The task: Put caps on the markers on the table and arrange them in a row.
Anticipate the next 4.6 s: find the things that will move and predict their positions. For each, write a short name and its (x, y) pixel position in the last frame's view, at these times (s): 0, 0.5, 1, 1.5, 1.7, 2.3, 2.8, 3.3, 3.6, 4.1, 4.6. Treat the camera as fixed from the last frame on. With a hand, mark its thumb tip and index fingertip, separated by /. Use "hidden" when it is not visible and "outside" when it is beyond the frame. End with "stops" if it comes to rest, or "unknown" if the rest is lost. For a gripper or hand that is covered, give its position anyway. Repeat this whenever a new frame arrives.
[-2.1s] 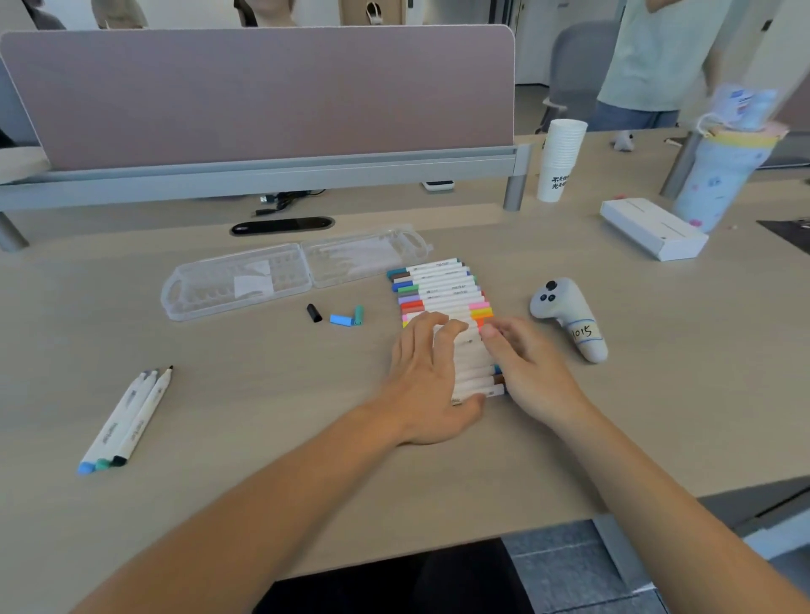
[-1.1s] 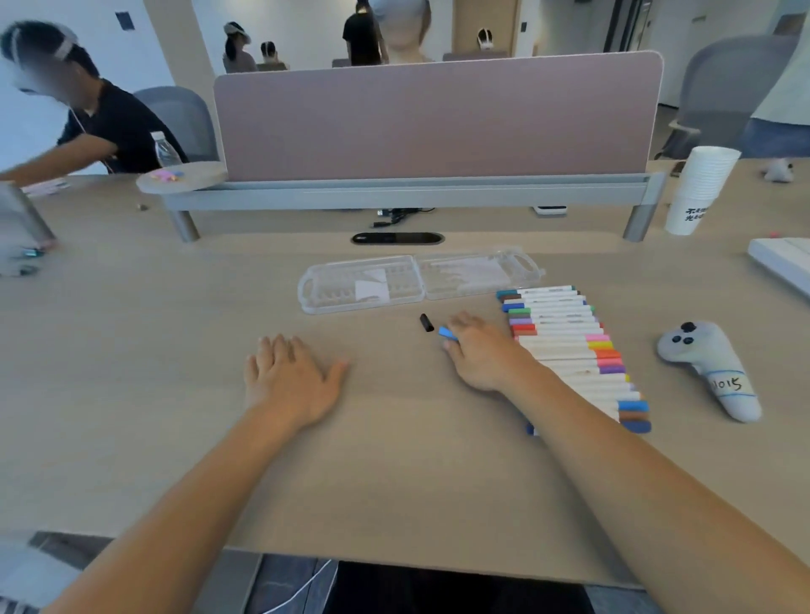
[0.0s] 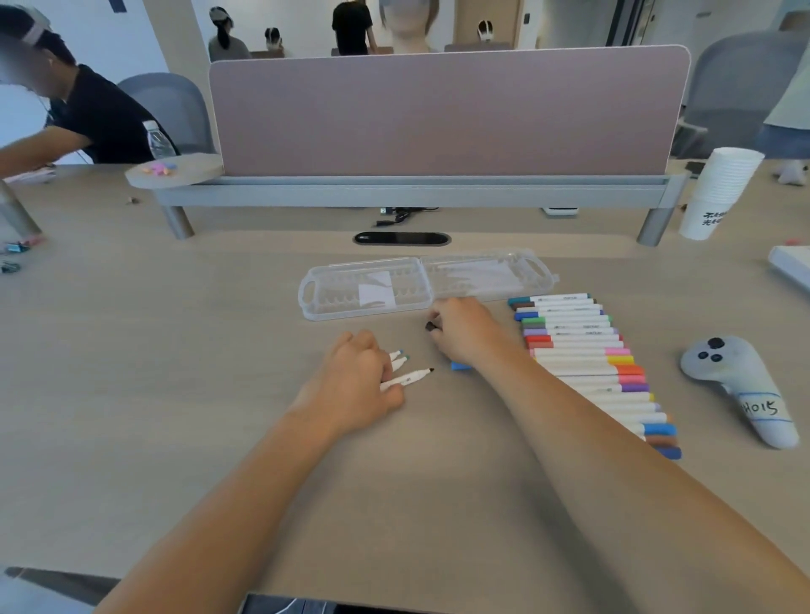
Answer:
white marker with black ends: (402, 380) (430, 348) (437, 348) (358, 336) (362, 352) (393, 352) (400, 359) (402, 362) (366, 334) (368, 346) (386, 355)
white marker with teal ends: (396, 363) (390, 368) (384, 373) (378, 378) (378, 378) (416, 348) (433, 356) (436, 365) (375, 338) (377, 350) (399, 352)
white marker with light blue ends: (392, 356) (382, 363) (382, 363) (382, 363) (382, 363) (382, 363) (382, 363) (382, 363) (382, 363) (393, 356) (430, 353)
black marker cap: (433, 325) (486, 313) (462, 336) (380, 323) (382, 344) (413, 332) (417, 338) (425, 340) (381, 313) (386, 327) (400, 331)
teal marker cap: (487, 348) (487, 348) (486, 350) (485, 352) (484, 353) (484, 351) (472, 336) (460, 350) (392, 315) (398, 330) (414, 334)
light blue marker cap: (459, 366) (459, 366) (459, 366) (459, 366) (459, 366) (459, 366) (459, 366) (460, 365) (460, 364) (471, 343) (474, 334)
left hand: (399, 384)/(388, 377) (421, 356)/(428, 341) (427, 354)/(439, 355) (388, 355)/(357, 355) (382, 381)/(360, 376) (408, 366)/(398, 376) (420, 360)/(427, 381) (434, 370)/(421, 386) (384, 340)/(368, 352) (388, 360)/(371, 373) (413, 352)/(396, 376)
right hand: (433, 329)/(431, 322) (490, 319)/(486, 301) (467, 335)/(467, 319) (470, 345)/(459, 325) (479, 355)/(465, 339) (488, 348)/(482, 337) (474, 333)/(475, 334) (450, 347)/(445, 349) (461, 362)/(457, 344) (473, 343)/(464, 339) (479, 321)/(488, 321)

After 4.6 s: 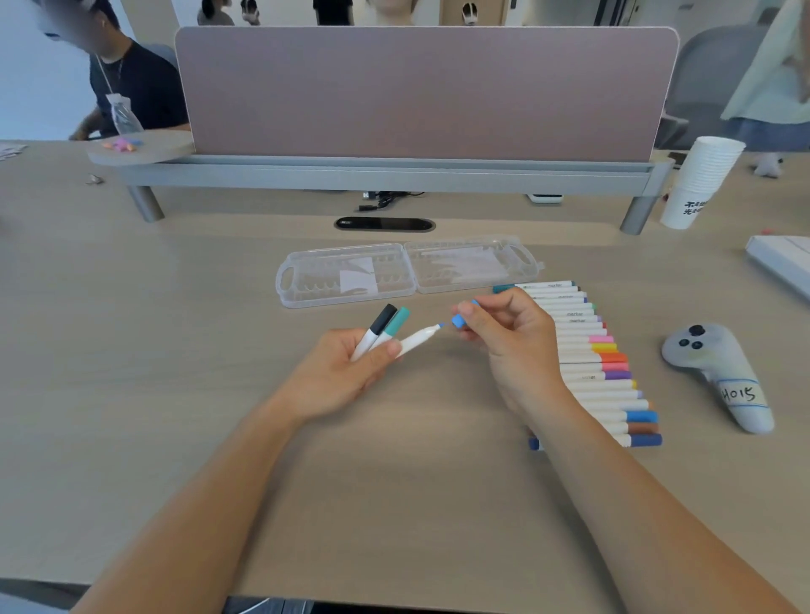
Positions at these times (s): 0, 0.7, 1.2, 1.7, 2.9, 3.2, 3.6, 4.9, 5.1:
white marker with black ends: (366, 343) (404, 344) (502, 391) (689, 481) (638, 470) (630, 468) (656, 464) (502, 433) (467, 423)
white marker with teal ends: (381, 341) (417, 345) (581, 375) (729, 489) (656, 491) (654, 502) (662, 510) (498, 454) (459, 446)
white marker with light blue ends: (413, 341) (428, 352) (592, 393) (765, 573) hidden hidden (702, 507) (501, 440) (457, 430)
black marker cap: (382, 319) (419, 318) (493, 354) (610, 411) (573, 438) (567, 442) hidden hidden hidden
teal marker cap: (396, 322) (434, 320) (565, 326) (623, 388) hidden hidden (542, 478) hidden hidden
light blue marker cap: (458, 322) (456, 325) (555, 319) (584, 419) hidden hidden hidden hidden hidden
set of white markers with colored caps: (581, 356) (581, 356) (581, 356) (581, 356) (581, 356) (581, 356) (583, 371) (522, 375) (501, 376)
left hand: (396, 340)/(377, 366) (439, 362)/(406, 367) (572, 364)/(579, 380) (664, 423)/(705, 425) (645, 502)/(594, 382) (637, 498)/(598, 381) (658, 507)/(588, 356) (490, 471)/(528, 360) (463, 456)/(503, 336)
right hand: (464, 308)/(473, 308) (459, 310)/(472, 312) (629, 338)/(633, 336) (669, 476)/(663, 444) (650, 455)/(621, 406) (657, 447)/(626, 398) (647, 386)/(619, 350) (532, 314)/(564, 294) (523, 309)/(569, 300)

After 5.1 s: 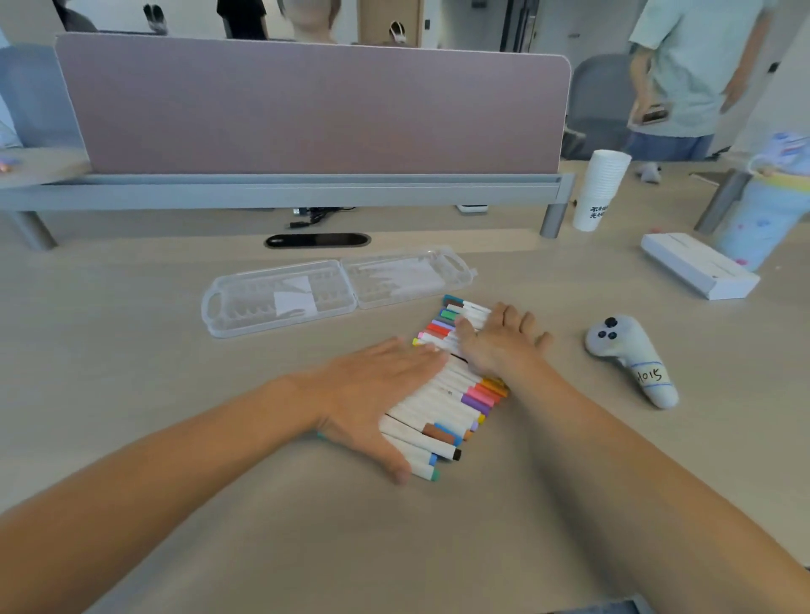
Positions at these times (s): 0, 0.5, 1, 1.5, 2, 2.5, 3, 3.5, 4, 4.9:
white marker with black ends: (418, 438) (408, 461) (245, 377) (245, 400) (245, 400) (245, 400) (245, 400) (234, 367) (239, 422) (245, 397)
white marker with teal ends: (411, 465) (372, 471) (218, 401) (218, 401) (218, 401) (218, 401) (218, 401) (203, 382) (198, 396) (192, 417)
white marker with light blue ends: (408, 449) (324, 398) (232, 394) (232, 394) (232, 394) (232, 394) (232, 394) (217, 364) (223, 378) (231, 398)
teal marker cap: hidden (317, 405) (222, 366) (222, 366) (222, 366) (222, 366) (222, 366) (217, 366) (210, 370) (197, 377)
light blue marker cap: hidden (322, 392) (234, 360) (234, 360) (234, 360) (234, 360) (234, 360) (230, 357) (229, 359) (229, 363)
set of white markers with colored caps: (447, 384) (429, 383) (368, 370) (360, 374) (355, 373) (354, 374) (351, 374) (331, 375) (320, 379) (333, 377)
left hand: (417, 471)/(445, 346) (457, 412)/(430, 350) (381, 384)/(375, 322) (389, 415)/(397, 358) (422, 407)/(397, 338) (412, 414)/(376, 336) (402, 416)/(367, 335) (333, 456)/(301, 343) (285, 458)/(274, 359) (350, 436)/(357, 385)
right hand: (461, 316)/(502, 304) (438, 344)/(453, 309) (424, 315)/(450, 284) (440, 363)/(428, 322) (418, 390)/(410, 344) (412, 399)/(390, 360) (430, 379)/(414, 344) (335, 383)/(340, 393) (320, 384)/(318, 342) (394, 456)/(382, 398)

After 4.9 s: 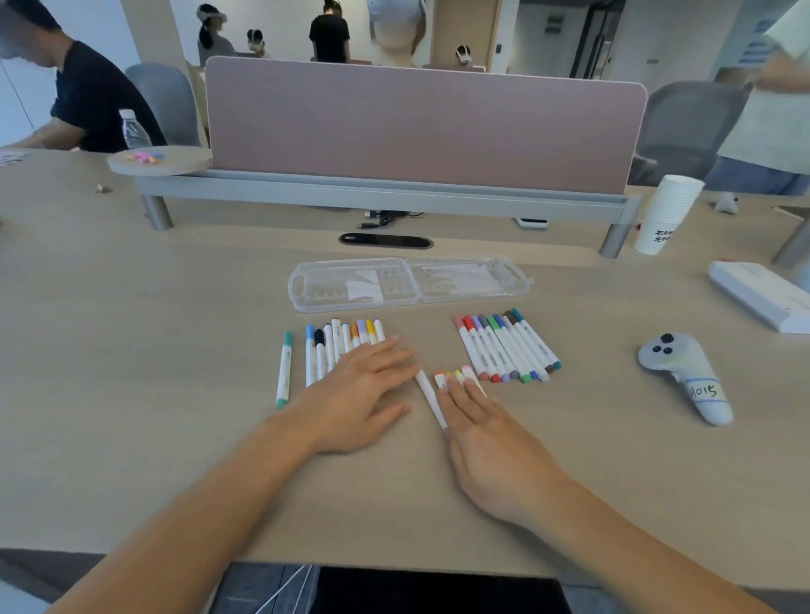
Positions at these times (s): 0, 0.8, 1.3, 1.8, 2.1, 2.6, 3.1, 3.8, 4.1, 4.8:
white marker with teal ends: (283, 370) (283, 370) (283, 370) (283, 370) (283, 370) (283, 370) (284, 337) hidden hidden (315, 360)
black marker cap: (319, 337) (319, 337) (319, 337) (319, 337) (319, 337) (319, 337) (328, 334) (341, 330) stops
teal marker cap: (287, 339) (287, 339) (287, 339) (287, 339) (287, 339) (287, 339) (284, 336) hidden hidden (328, 334)
light blue marker cap: (310, 332) (310, 332) (310, 332) (310, 332) (310, 332) (310, 332) (320, 329) (335, 326) stops
set of white markers with colored caps: (399, 352) (397, 357) (412, 361) (423, 356) (425, 356) (422, 356) (417, 352) (422, 347) (427, 348) (431, 355)
white marker with purple cap: (386, 348) (386, 348) (386, 348) (386, 348) (386, 348) (403, 351) (400, 353) (417, 340) stops
left hand: (411, 402)/(418, 362) (420, 461)/(419, 424) (436, 484)/(440, 418) (432, 388)/(438, 372) (443, 393)/(436, 342) (443, 389)/(425, 344) (381, 392)/(356, 325) (364, 398)/(354, 330) (376, 405)/(354, 327) (323, 400)/(330, 364)
right hand: (448, 426)/(440, 376) (430, 446)/(406, 444) (445, 432)/(425, 428) (464, 385)/(450, 365) (455, 400)/(440, 367) (446, 386)/(437, 351) (397, 392)/(384, 344) (362, 396)/(359, 352) (377, 397)/(368, 350) (334, 369)/(346, 365)

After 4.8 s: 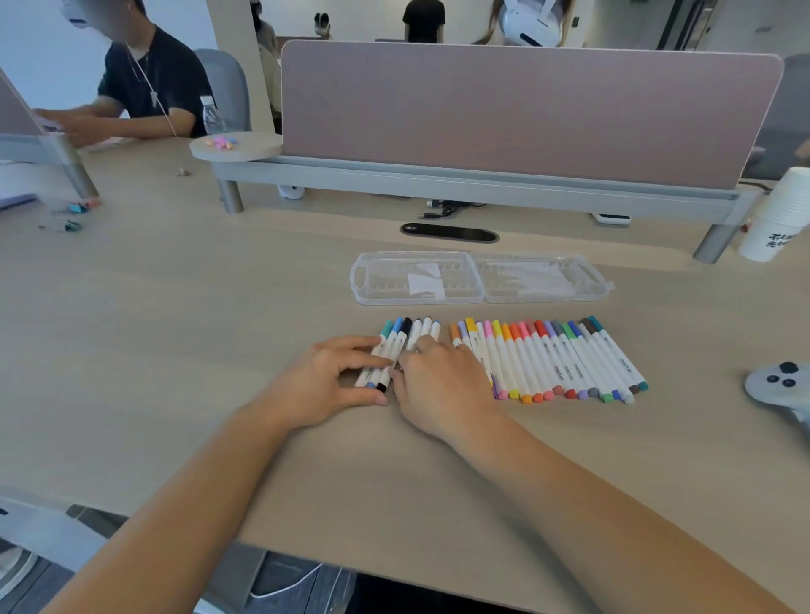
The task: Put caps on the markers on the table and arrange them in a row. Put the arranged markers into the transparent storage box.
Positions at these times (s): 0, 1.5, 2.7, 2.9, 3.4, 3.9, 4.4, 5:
white marker with black ends: (395, 353) (392, 350) (426, 322) (431, 318) (415, 336) stops
white marker with light blue ends: (385, 353) (382, 349) (417, 325) (422, 321) (401, 344) stops
black marker cap: (406, 325) (399, 329) (428, 316) (433, 314) (421, 314) stops
light blue marker cap: (397, 324) (390, 328) (418, 318) (423, 318) (412, 316) stops
left hand: (383, 399)/(392, 362) (417, 425)/(420, 413) (479, 397)/(474, 330) (478, 402)/(479, 335) (414, 302)/(426, 289) (427, 291)/(436, 281) (472, 351)/(470, 317) (491, 362)/(473, 311)
right hand: (396, 368)/(407, 364) (430, 386)/(419, 371) (518, 394)/(514, 323) (547, 402)/(543, 334) (545, 300)/(541, 294) (548, 300)/(543, 305) (486, 311)/(495, 320) (468, 322)/(475, 330)

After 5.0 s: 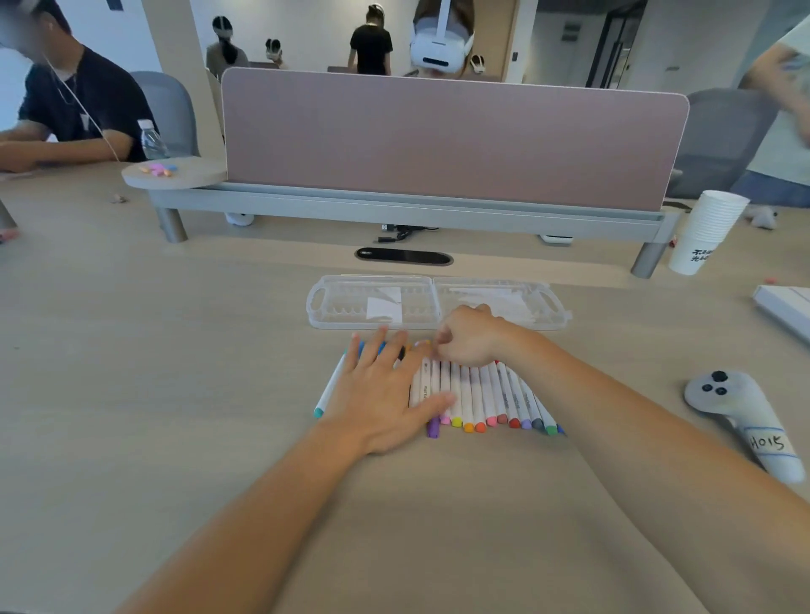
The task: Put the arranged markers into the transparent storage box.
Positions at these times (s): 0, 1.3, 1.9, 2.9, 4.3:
white marker with teal ends: (330, 385) (343, 379) (348, 370) stops
transparent hinged storage box: (437, 303) (437, 303) (435, 300) (474, 501) (453, 407)
left hand: (447, 391)/(427, 338) (349, 421)/(356, 359) (361, 318)/(370, 299) (403, 526)/(424, 446) (427, 446)/(414, 378)
right hand: (424, 349)/(432, 356) (455, 333)/(450, 324) (464, 321)/(457, 321) (526, 545)/(525, 559) (516, 406)/(509, 385)

